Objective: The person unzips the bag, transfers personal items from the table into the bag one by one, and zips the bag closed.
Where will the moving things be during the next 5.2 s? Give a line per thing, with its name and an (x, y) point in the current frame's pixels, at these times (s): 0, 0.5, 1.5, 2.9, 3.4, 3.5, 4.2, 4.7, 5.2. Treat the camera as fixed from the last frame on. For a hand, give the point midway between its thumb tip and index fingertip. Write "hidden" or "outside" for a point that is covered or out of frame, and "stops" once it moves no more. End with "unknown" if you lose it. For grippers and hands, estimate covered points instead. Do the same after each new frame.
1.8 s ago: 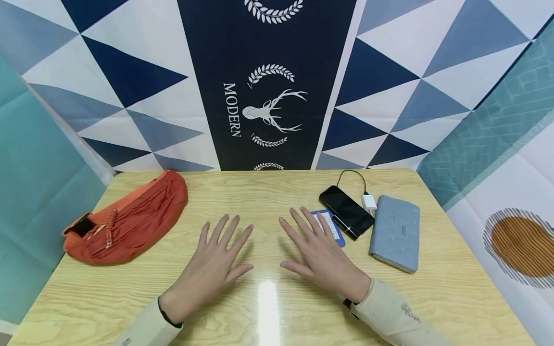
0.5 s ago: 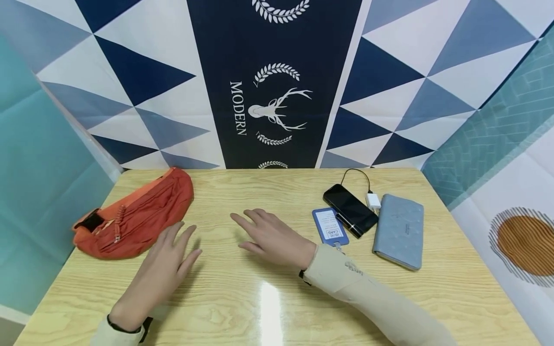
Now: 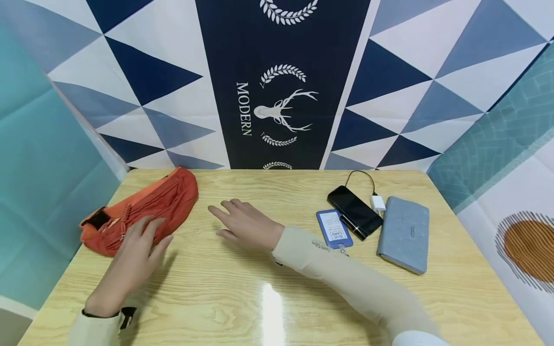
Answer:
orange-red waist bag: (145, 215) (145, 215) (154, 218) (181, 227) (197, 228) (201, 228) (231, 228) (248, 232) (271, 242)
left hand: (177, 229) (157, 235) (165, 245) (186, 249) (199, 247) (203, 246) (230, 244) (244, 247) (272, 262)
right hand: (221, 221) (202, 214) (203, 212) (228, 224) (242, 229) (246, 229) (272, 234) (288, 240) (315, 248)

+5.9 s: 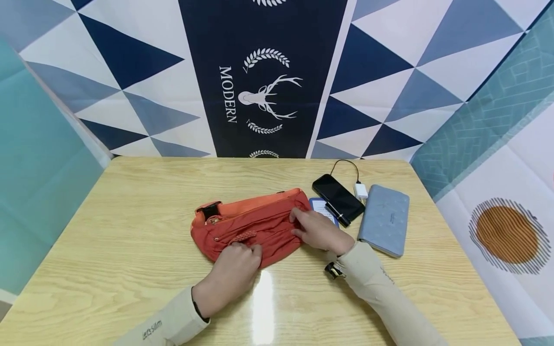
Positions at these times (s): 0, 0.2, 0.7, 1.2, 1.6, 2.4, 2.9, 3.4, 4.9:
orange-red waist bag: (253, 229) (252, 229) (252, 230) (252, 232) (250, 232) (253, 233) (252, 230) (250, 230) (240, 240)
left hand: (263, 259) (262, 260) (257, 261) (225, 226) (206, 217) (212, 214) (217, 215) (219, 216) (215, 219)
right hand: (300, 228) (299, 228) (300, 228) (265, 229) (236, 226) (236, 226) (235, 213) (234, 212) (241, 215)

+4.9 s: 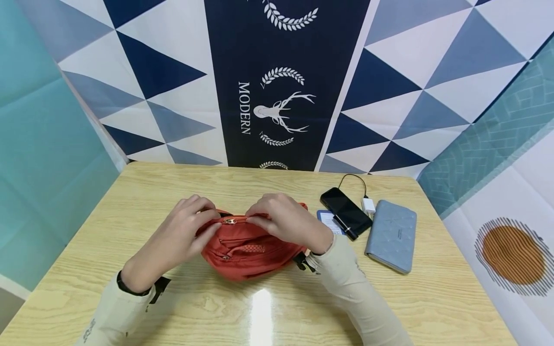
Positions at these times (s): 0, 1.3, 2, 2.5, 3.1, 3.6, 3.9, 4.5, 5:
orange-red waist bag: (254, 245) (248, 247) (246, 241) (249, 242) (266, 247) (262, 243) (270, 256) (266, 239) (263, 247)
left hand: (230, 224) (221, 223) (210, 225) (209, 230) (240, 239) (257, 234) (261, 247) (262, 240) (275, 265)
right hand: (255, 221) (270, 218) (293, 211) (308, 208) (310, 201) (300, 194) (290, 193) (277, 249) (288, 259)

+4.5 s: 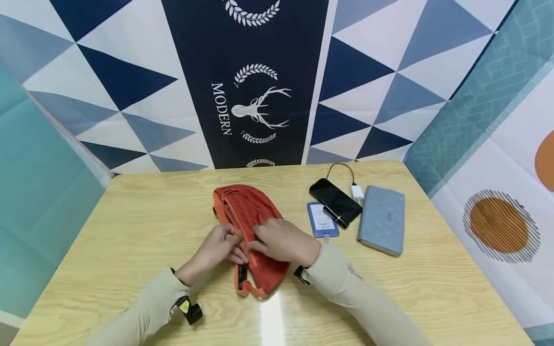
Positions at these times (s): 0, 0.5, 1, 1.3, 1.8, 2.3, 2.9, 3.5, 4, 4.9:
orange-red waist bag: (253, 237) (251, 245) (246, 248) (242, 246) (240, 236) (247, 236) (246, 240) (243, 247) (236, 244) (236, 247)
left hand: (250, 238) (264, 262) (267, 275) (251, 252) (248, 248) (245, 233) (234, 222) (240, 220) (236, 223) (240, 231)
right hand: (264, 246) (277, 255) (276, 257) (265, 253) (279, 269) (275, 259) (271, 270) (271, 270) (291, 244) (350, 222)

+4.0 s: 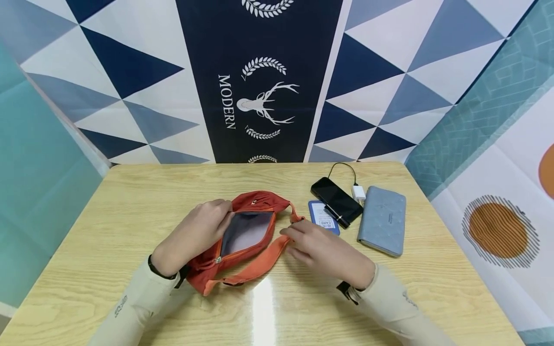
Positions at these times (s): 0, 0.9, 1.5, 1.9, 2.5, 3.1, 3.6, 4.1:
light blue quilted wallet: (382, 220) (382, 220) (382, 220) (382, 220) (384, 219) (387, 211) (384, 193) (354, 196)
left hand: (240, 219) (243, 227) stops
right hand: (294, 242) (353, 222) (381, 216) (400, 218) (404, 214) (408, 193) (413, 175) (379, 176)

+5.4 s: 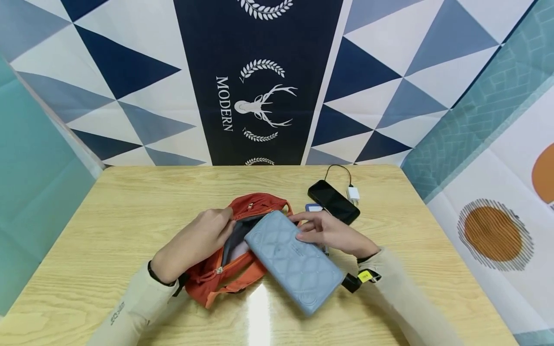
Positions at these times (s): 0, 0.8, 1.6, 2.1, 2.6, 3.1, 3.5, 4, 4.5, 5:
orange-red waist bag: (235, 248) (231, 243) (237, 247) (237, 257) (246, 253) (248, 265) (248, 254) (242, 248) (248, 251) (250, 254)
light blue quilted wallet: (293, 260) (269, 252) (273, 245) (271, 256) (271, 248) (274, 258) (272, 249) (267, 242) (264, 250) (267, 253)
left hand: (240, 226) (240, 222) (247, 230) (258, 240) (265, 244) (277, 259) (270, 249) (262, 245) (267, 247) (271, 246)
right hand: (302, 228) (290, 241) (291, 231) (286, 236) (288, 229) (286, 231) (289, 229) (291, 228) (287, 232) (286, 234)

